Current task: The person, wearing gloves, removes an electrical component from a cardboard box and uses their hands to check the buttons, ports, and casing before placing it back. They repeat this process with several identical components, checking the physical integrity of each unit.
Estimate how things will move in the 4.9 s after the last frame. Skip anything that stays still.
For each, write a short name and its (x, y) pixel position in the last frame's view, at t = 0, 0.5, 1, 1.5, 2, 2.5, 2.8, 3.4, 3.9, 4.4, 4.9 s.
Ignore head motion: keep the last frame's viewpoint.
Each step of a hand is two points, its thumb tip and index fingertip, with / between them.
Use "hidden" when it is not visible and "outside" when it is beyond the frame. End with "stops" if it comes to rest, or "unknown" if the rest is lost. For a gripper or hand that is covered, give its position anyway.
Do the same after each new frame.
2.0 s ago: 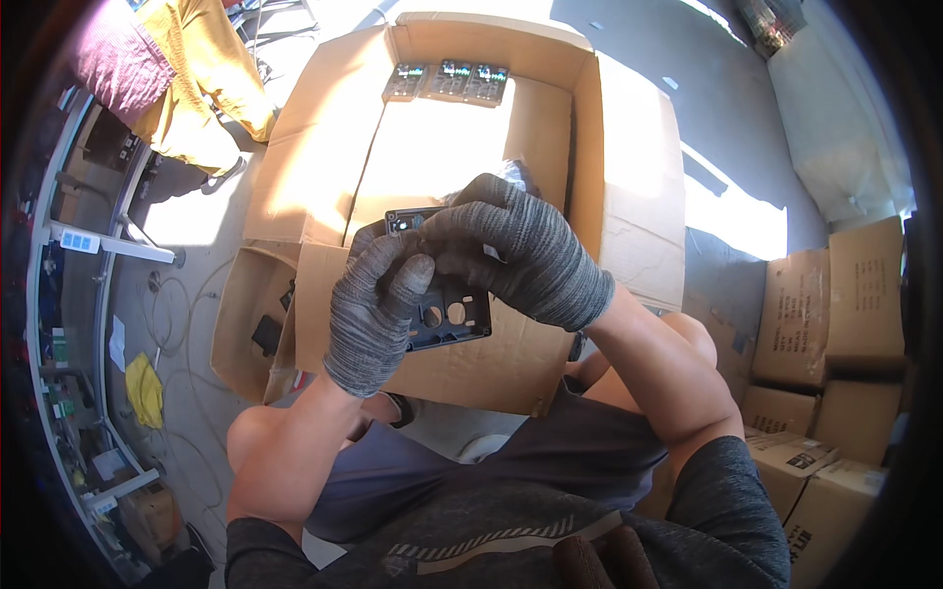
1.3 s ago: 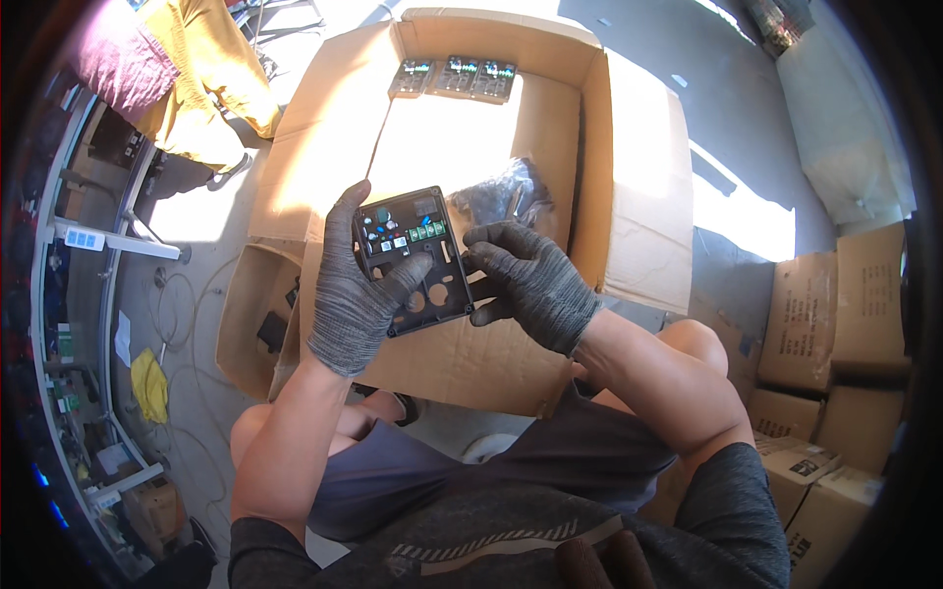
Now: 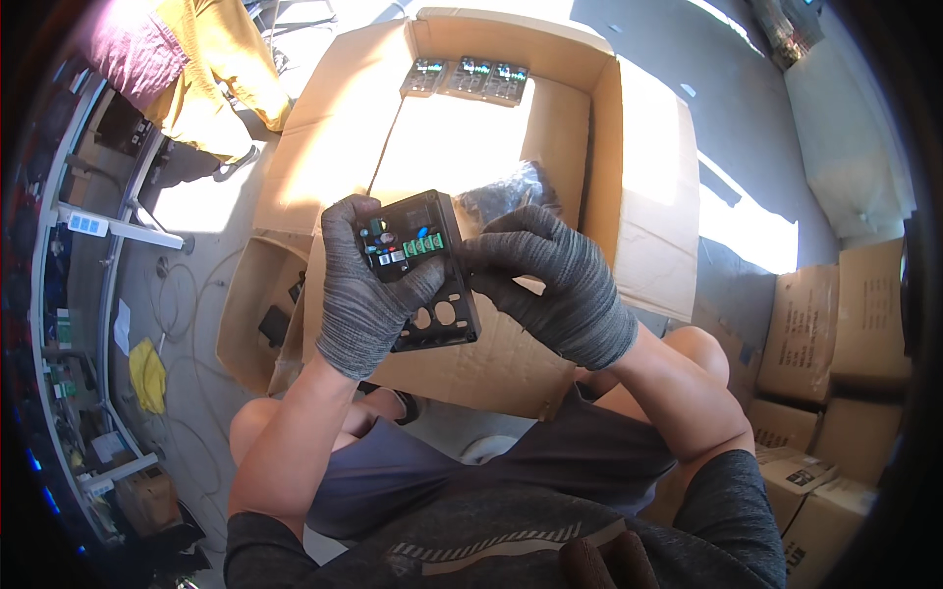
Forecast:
black electrical enclosure with circuit board: (420, 271) (422, 274) (428, 285) (426, 283) (430, 287) (427, 283) (425, 282) (428, 283) (431, 289) (438, 299) (440, 293)
small black cable gland: (464, 261) (477, 271) (481, 285) (494, 282) (484, 286) (491, 278) (490, 279) (488, 279) (483, 292) stops
left hand: (448, 258)/(385, 204) (453, 265)/(387, 202) (453, 281)/(400, 207) (461, 282)/(399, 211) (461, 283)/(400, 212) (459, 278)/(395, 208) (455, 276)/(395, 208) (459, 281)/(403, 206) (451, 281)/(410, 209) (464, 303)/(424, 229) (461, 294)/(418, 215)
right hand: (483, 278)/(475, 249) (483, 274)/(480, 253) (482, 282)/(494, 308) (481, 296)/(480, 267) (479, 283)/(482, 288) (492, 290)/(484, 266) (490, 291)/(480, 267) (493, 297)/(481, 258) (486, 287)/(485, 294) (494, 313)/(487, 285) (494, 306)/(493, 292)

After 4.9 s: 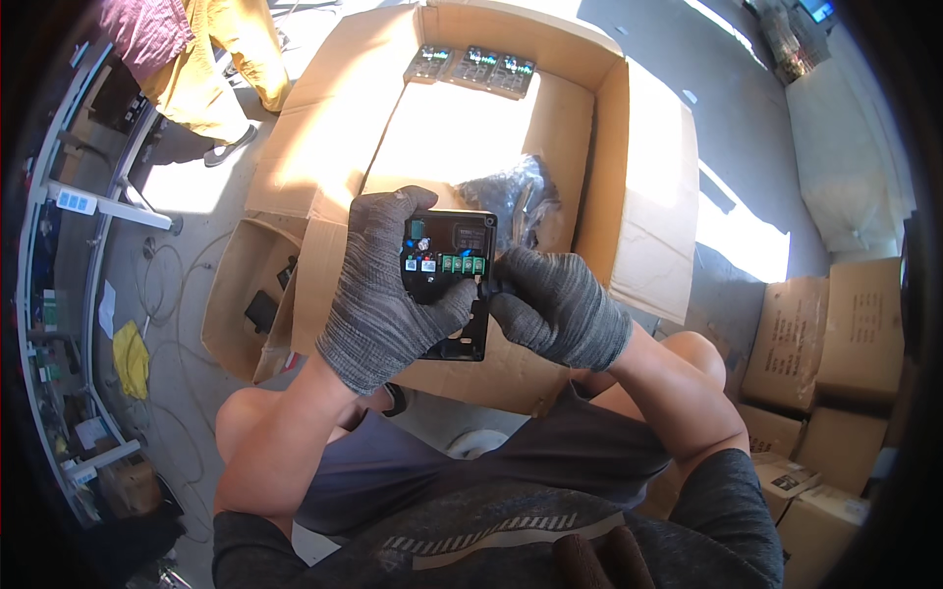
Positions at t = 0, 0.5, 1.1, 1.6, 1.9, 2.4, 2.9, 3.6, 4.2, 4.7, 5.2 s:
black electrical enclosure with circuit board: (448, 283) (454, 285) (451, 296) (227, 279) (249, 281) (268, 240) hidden hidden hidden hidden hidden
black electrical enclosure with circuit board: (511, 75) (511, 75) (511, 75) (511, 75) (511, 75) (511, 75) (490, 114) (447, 177) stops
small black cable gland: hidden hidden hidden hidden hidden hidden hidden hidden (492, 227) (470, 258) (476, 267)
left hand: (465, 285)/(425, 200) (469, 304)/(441, 206) (460, 315)/(439, 221) (230, 251)/(230, 254) (232, 271)/(235, 277) (395, 225)/(395, 189) (396, 244)/(391, 210) (408, 250)/(405, 209) (457, 261)/(456, 207) (464, 274)/(462, 242) (477, 290)/(474, 273)
right hand: (499, 299)/(497, 285) (498, 300)/(491, 295) (495, 297)/(486, 321) (497, 261)/(490, 257) (501, 276)/(500, 266) (521, 135)/(526, 121) (502, 130)/(496, 126) (547, 238)/(545, 226) (509, 215)/(505, 210) (488, 267)/(486, 239) (494, 278)/(487, 246)

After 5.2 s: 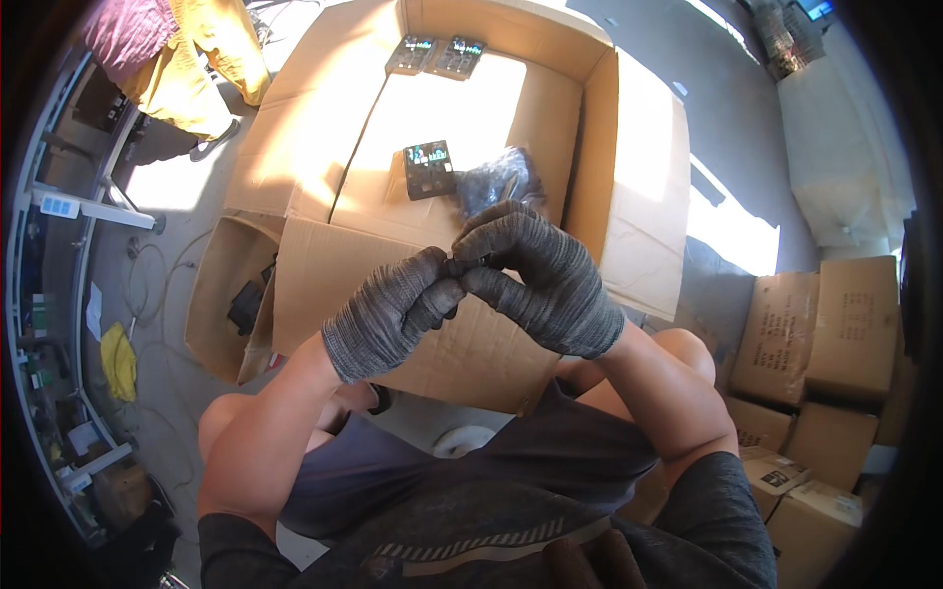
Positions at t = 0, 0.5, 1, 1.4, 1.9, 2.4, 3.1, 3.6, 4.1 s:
left hand: (456, 291)/(453, 273) (441, 252)/(440, 243) (427, 242)/(453, 231) (439, 249)/(456, 229) (447, 268)/(442, 233) (454, 280)/(462, 246) stops
right hand: (473, 281)/(465, 247) (463, 290)/(458, 234) (465, 287)/(461, 227) (466, 285)/(464, 228) (477, 264)/(469, 224) (479, 246)/(465, 268) (482, 248)/(460, 251) (470, 281)/(456, 272) (482, 230)/(468, 242)

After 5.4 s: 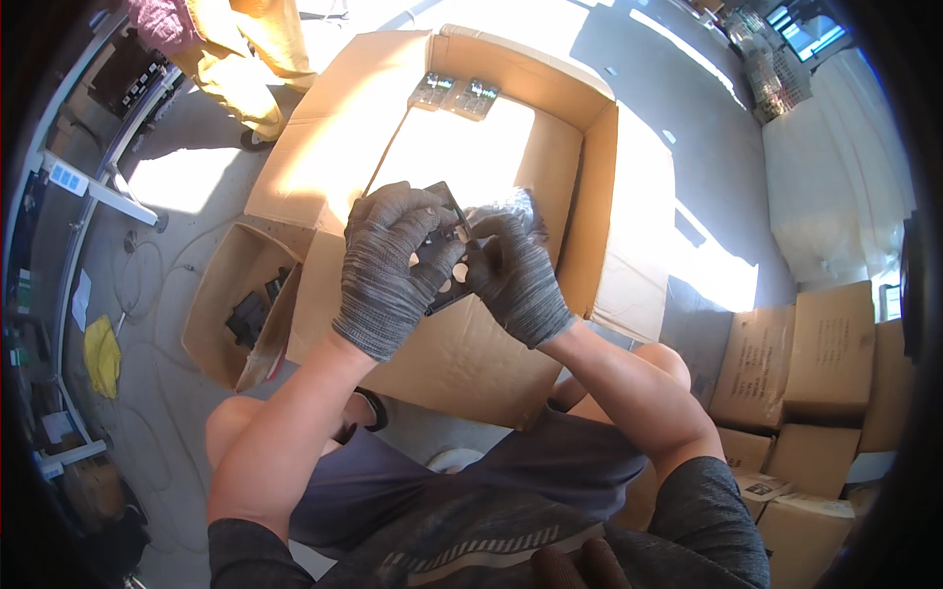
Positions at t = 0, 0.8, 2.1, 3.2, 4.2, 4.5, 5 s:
black electrical enclosure with circuit board: (439, 250) (442, 263) (416, 276) (447, 284) (454, 298) (446, 290) (457, 300)
small black cable gland: hidden hidden (495, 273) (499, 288) (499, 302) (504, 297) (498, 307)
left hand: (447, 238)/(445, 216) (450, 257)/(421, 189) (434, 257)/(397, 216) (472, 283)/(431, 210) (482, 302)/(436, 225) (477, 291)/(428, 217) (487, 305)/(437, 223)
right hand: (474, 251)/(480, 229) (478, 274)/(485, 246) (501, 286)/(496, 257) (504, 307)/(496, 272) (500, 281)/(493, 295) (500, 310)/(498, 280) (492, 307)/(492, 300)

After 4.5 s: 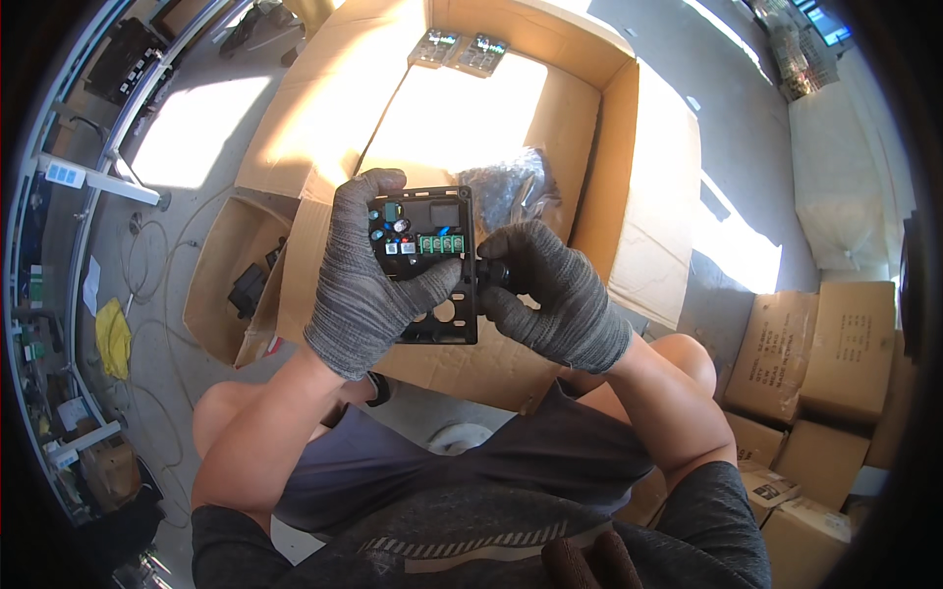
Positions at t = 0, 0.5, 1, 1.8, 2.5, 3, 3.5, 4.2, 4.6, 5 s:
black electrical enclosure with circuit board: (424, 265) (435, 277) (427, 269) (438, 271) (443, 275) (459, 284) (459, 287) (482, 313) (449, 281) (395, 263)
small black cable gland: (492, 272) (490, 282) (495, 276) (505, 277) (499, 282) (512, 281) (510, 289) (494, 295) (485, 299) (448, 273)
left hand: (462, 266)/(405, 182) (474, 281)/(415, 189) (468, 269)/(411, 183) (481, 292)/(427, 187) (486, 296)/(423, 189) (476, 305)/(438, 200) (475, 307)/(446, 206) (486, 349)/(477, 276) (465, 307)/(429, 203) (418, 278)/(368, 184)
right hand: (488, 288)/(486, 252) (480, 283)/(485, 274) (488, 305)/(490, 241) (497, 296)/(494, 258) (497, 297)/(496, 276) (501, 301)/(499, 294) (508, 295)/(502, 296) (515, 310)/(500, 345) (494, 303)/(479, 304) (477, 310)/(476, 268)

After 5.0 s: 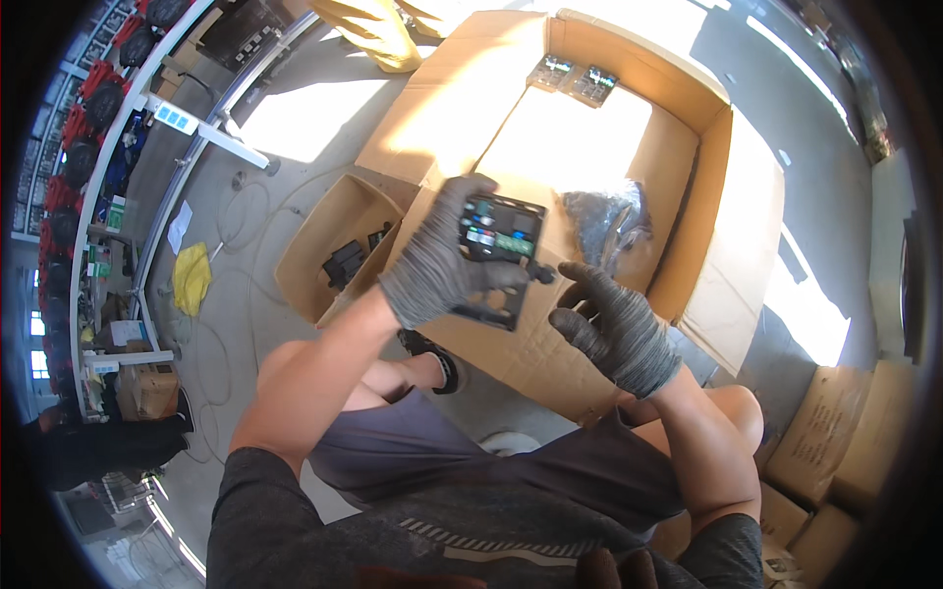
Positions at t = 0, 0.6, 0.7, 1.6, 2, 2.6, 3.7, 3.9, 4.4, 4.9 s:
black electrical enclosure with circuit board: (494, 259) (312, 235) (353, 227) hidden hidden hidden hidden hidden hidden hidden
black electrical enclosure with circuit board: (592, 85) (592, 85) (592, 85) (615, 110) (555, 185) (543, 180) stops
small black cable gland: hidden hidden hidden hidden hidden hidden (600, 206) (568, 207) (557, 261) (563, 262)
left hand: (515, 271)/(483, 182) (313, 222)/(302, 208) (314, 225)/(303, 206) (523, 236)/(521, 208) (512, 244)/(508, 214) (521, 257)/(520, 221) (479, 213)/(474, 179) (535, 221)/(537, 174) (550, 275)/(561, 237) (552, 276)/(556, 246)
right hand: (561, 309)/(566, 274) (572, 323)/(579, 300) (574, 314)/(579, 293) (608, 131)/(607, 124) (580, 217)/(573, 209) (617, 240)/(625, 236) (609, 186)/(600, 183) (588, 205)/(573, 186) (582, 240)/(562, 248) (598, 242)/(575, 257)

